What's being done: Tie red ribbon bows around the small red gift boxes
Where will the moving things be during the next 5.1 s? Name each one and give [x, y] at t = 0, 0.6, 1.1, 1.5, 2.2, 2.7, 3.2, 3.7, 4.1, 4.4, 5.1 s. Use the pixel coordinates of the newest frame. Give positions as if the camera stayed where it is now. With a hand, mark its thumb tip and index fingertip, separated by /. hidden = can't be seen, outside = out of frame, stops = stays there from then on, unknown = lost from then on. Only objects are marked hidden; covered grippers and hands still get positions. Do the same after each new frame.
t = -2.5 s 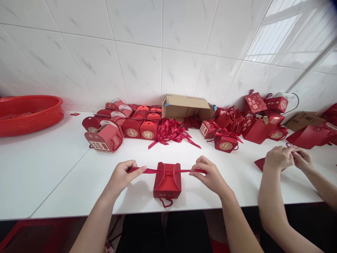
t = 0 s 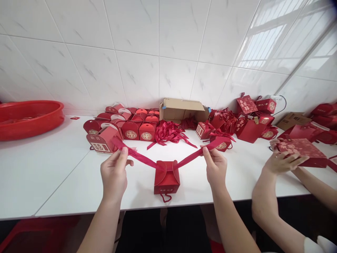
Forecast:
red satin ribbon: [167, 168] [168, 169] [170, 139] [170, 147] [167, 147] [166, 172] [167, 171] [168, 171] stops
left hand: [128, 150]/[132, 152] [156, 136]/[155, 132] [167, 139]/[168, 140] [171, 146]/[163, 141] [163, 142]/[165, 137] [124, 170]/[122, 165] [160, 169]/[157, 166] [163, 172]/[156, 172] [159, 169]/[148, 177] [158, 169]/[148, 175] [159, 170]/[151, 173]
right hand: [204, 148]/[201, 149] [190, 134]/[187, 135] [180, 133]/[177, 132] [175, 147]/[168, 146] [179, 148]/[170, 146] [214, 173]/[212, 172] [181, 170]/[182, 169] [174, 171]/[183, 179] [178, 170]/[186, 178] [179, 171]/[187, 178] [182, 170]/[189, 178]

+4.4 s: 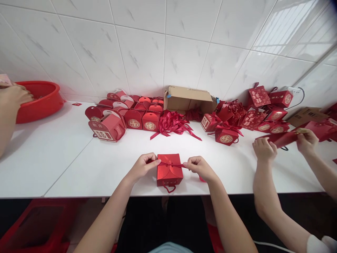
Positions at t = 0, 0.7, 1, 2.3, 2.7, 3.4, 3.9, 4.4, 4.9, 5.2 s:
small red gift box with gold emblem: [170, 170] [170, 171] [172, 172] [170, 173] [168, 176] stops
red satin ribbon: [170, 164] [171, 165] [175, 164] [170, 163] [175, 156] [169, 161] [168, 163] [169, 160] [169, 165] [167, 166]
left hand: [161, 160]/[151, 165] [162, 161]/[154, 163] [171, 166]/[167, 156] [161, 162]/[153, 168] [178, 155]/[178, 159] [166, 165]/[164, 167] [165, 164]/[160, 167] [167, 164]/[167, 162] [164, 163]/[167, 164] [163, 165]/[166, 166]
right hand: [183, 163]/[191, 170] [186, 162]/[193, 170] [192, 160]/[190, 166] [175, 160]/[172, 162] [169, 165]/[169, 171] [171, 160]/[177, 161] [170, 165]/[168, 166] [170, 162]/[167, 164] [178, 169]/[174, 163] [172, 158]/[171, 155]

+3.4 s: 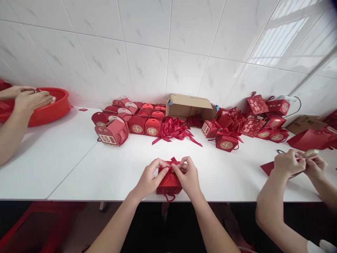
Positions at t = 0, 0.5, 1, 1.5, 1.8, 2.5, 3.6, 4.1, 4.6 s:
red satin ribbon: [171, 165] [170, 167] [171, 165] [171, 169] [169, 170] [167, 172] [163, 176] [163, 176] [166, 174]
right hand: [173, 164]/[178, 165] [172, 169]/[170, 170] [172, 167]/[169, 168] [180, 173]/[176, 168] [174, 162]/[173, 159] [179, 169]/[172, 170] [178, 174]/[164, 174] [177, 174]/[165, 177] [175, 176]/[164, 176]

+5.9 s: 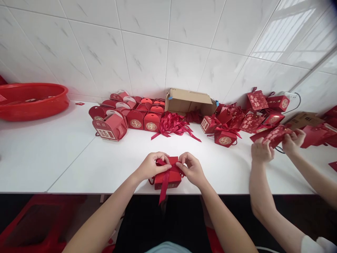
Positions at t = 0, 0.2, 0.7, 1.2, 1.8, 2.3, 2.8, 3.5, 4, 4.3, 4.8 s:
left hand: [170, 166]/[162, 167] [170, 167]/[160, 168] [169, 167]/[161, 168] [169, 165]/[163, 167] [168, 166]/[164, 168] [169, 166]/[163, 169] [169, 169]/[167, 169] [169, 161]/[161, 167] [169, 166]/[164, 165] [169, 165]/[161, 169] [168, 171]/[161, 174]
right hand: [178, 163]/[184, 165] [180, 161]/[188, 163] [182, 168]/[186, 178] [173, 185]/[178, 199] [176, 164]/[179, 166] [176, 165]/[180, 166] [179, 165]/[183, 168] [178, 159]/[181, 162] [180, 164]/[182, 166] [182, 163]/[184, 164] [182, 162]/[184, 165]

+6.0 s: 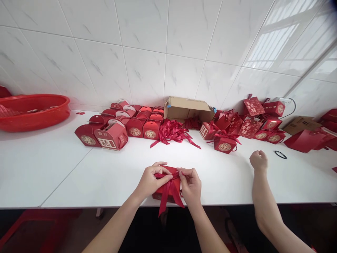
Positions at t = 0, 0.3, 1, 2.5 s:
left hand: [172, 175]/[170, 181] [171, 177]/[167, 182] [170, 177]/[168, 180] [167, 176]/[165, 167]

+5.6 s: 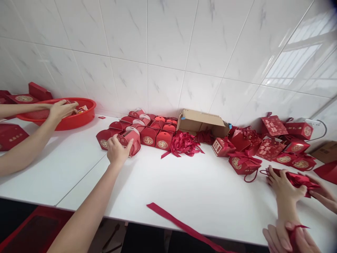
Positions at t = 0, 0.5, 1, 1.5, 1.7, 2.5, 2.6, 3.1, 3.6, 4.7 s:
small red gift box with square label: [126, 144] [140, 160] [172, 186] [180, 193] [180, 194] [180, 193] [181, 193] [181, 193] [182, 194] [179, 193]
red satin ribbon: hidden hidden [201, 245] [188, 227] [189, 226] [191, 223] [191, 224] [189, 222] [192, 205] [189, 203]
left hand: [133, 140]/[118, 133] [129, 150]/[133, 139] [166, 167]/[172, 171] [174, 173]/[180, 176] [175, 173]/[181, 174] [178, 194]/[189, 195] [178, 194]/[188, 194] [179, 195]/[185, 198] [181, 170]/[190, 171] [179, 179]/[173, 171]

